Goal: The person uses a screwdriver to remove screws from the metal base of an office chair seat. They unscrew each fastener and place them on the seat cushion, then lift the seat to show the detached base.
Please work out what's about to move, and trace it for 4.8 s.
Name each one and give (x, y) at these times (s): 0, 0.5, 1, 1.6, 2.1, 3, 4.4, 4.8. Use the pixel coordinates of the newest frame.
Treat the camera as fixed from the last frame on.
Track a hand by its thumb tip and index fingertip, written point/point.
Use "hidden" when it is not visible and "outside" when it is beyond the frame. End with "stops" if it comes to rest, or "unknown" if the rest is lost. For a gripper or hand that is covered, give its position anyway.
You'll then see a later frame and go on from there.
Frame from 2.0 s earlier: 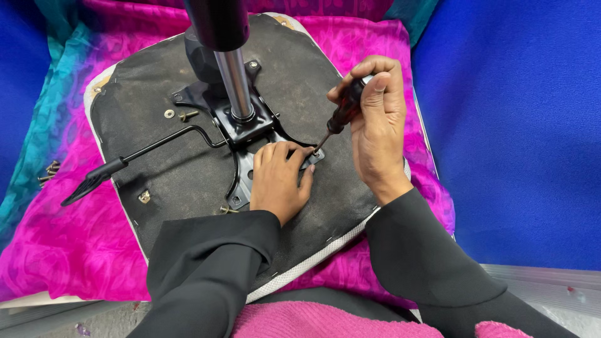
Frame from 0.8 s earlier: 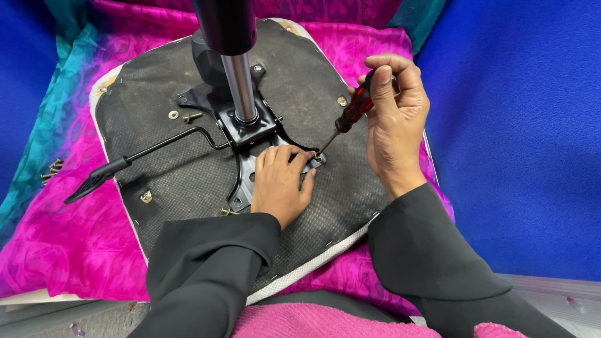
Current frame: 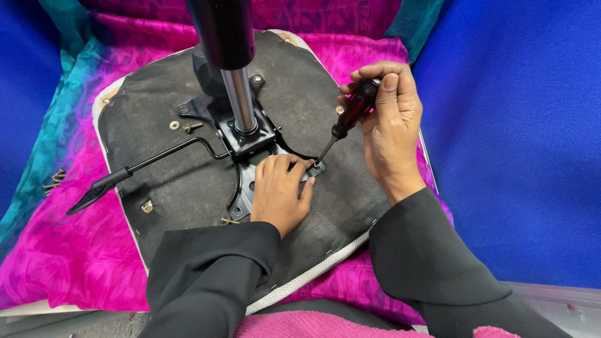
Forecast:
red and black screwdriver: (346, 123) (343, 124) (341, 123) (344, 123) (334, 127) (329, 116) (333, 115) (340, 117)
right hand: (390, 74)/(368, 74) (356, 82)/(355, 73) (366, 81)/(349, 68) (380, 79)/(364, 73) (340, 97)/(342, 82) (343, 73)/(326, 55) (342, 75)/(336, 59) (354, 74)/(349, 66)

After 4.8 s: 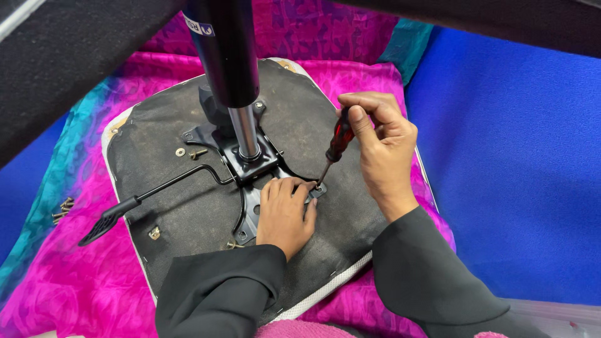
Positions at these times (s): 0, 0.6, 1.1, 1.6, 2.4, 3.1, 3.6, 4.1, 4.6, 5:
red and black screwdriver: (338, 146) (340, 149) (336, 148) (340, 148) (345, 149) (344, 152) (348, 148) (341, 152) (329, 154) (330, 154)
right hand: (350, 106)/(345, 99) (350, 118)/(351, 106) (353, 114)/(341, 101) (365, 108)/(346, 105) (376, 109)/(360, 104) (354, 121)/(358, 110) (380, 110)/(365, 95) (361, 118)/(354, 108) (346, 118)/(333, 104) (353, 117)/(341, 110)

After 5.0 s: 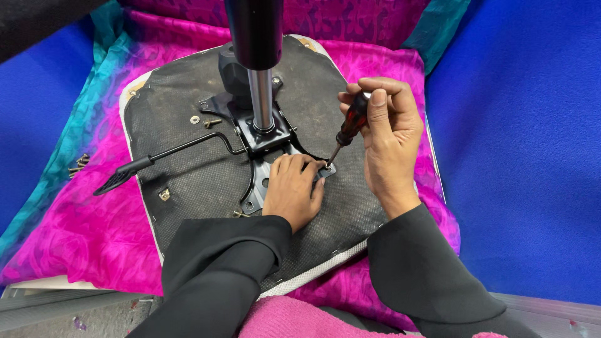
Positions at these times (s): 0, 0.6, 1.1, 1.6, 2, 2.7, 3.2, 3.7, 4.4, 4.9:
red and black screwdriver: (348, 130) (351, 130) (355, 128) (357, 127) (361, 131) (365, 128) (364, 128) (370, 129) stops
right hand: (377, 93)/(365, 85) (370, 94)/(362, 85) (387, 91)/(372, 83) (390, 91)/(374, 82) (384, 99)/(382, 96) (406, 95)/(395, 89) (397, 93)/(392, 83) (411, 91)/(400, 81) (423, 97)/(417, 89) (422, 95)/(409, 87)

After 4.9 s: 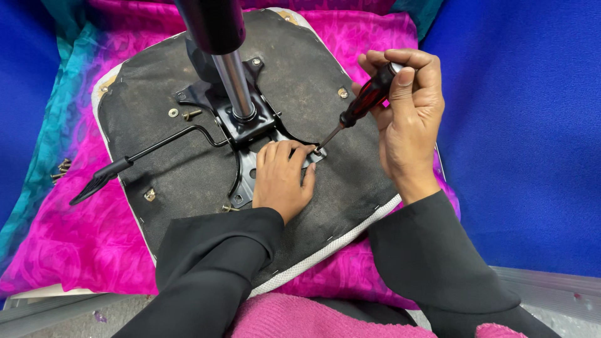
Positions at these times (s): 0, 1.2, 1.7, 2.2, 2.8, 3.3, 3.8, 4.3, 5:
red and black screwdriver: (356, 110) (350, 109) (345, 116) (347, 112) (345, 117) (352, 117) (355, 113) (354, 112) (349, 110)
right hand: (405, 67)/(391, 59) (387, 65)/(369, 50) (355, 81)/(360, 59) (382, 71)/(377, 56) (365, 84)/(370, 75) (376, 87)/(375, 69) (395, 78)/(392, 61) (367, 84)/(388, 64) (360, 80)/(374, 49)

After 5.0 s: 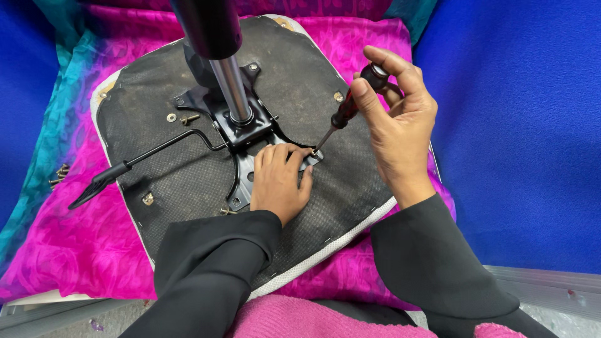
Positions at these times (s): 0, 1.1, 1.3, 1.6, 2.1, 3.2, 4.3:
right hand: (355, 83)/(369, 53) (383, 70)/(369, 61) (390, 71)/(392, 59) (391, 67)/(385, 60) (393, 74)/(371, 57) (381, 74)/(367, 61) (353, 82)/(365, 67)

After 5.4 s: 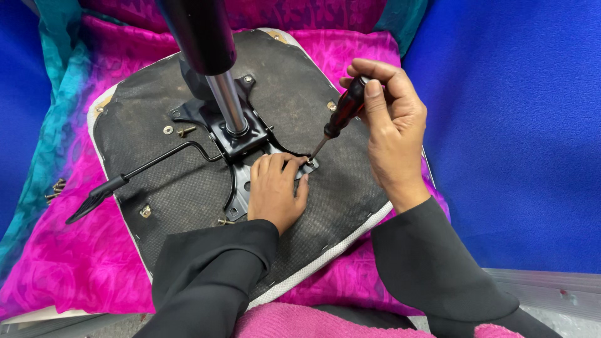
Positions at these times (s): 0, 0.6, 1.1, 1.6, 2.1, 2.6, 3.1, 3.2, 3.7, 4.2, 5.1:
right hand: (370, 78)/(356, 64) (363, 85)/(353, 73) (347, 91)/(354, 76) (362, 82)/(345, 69) (361, 87)/(351, 76) (370, 82)/(356, 69) (365, 85)/(353, 75) (370, 80)/(355, 72) (355, 88)/(357, 77) (373, 80)/(360, 70) (366, 89)/(367, 74)

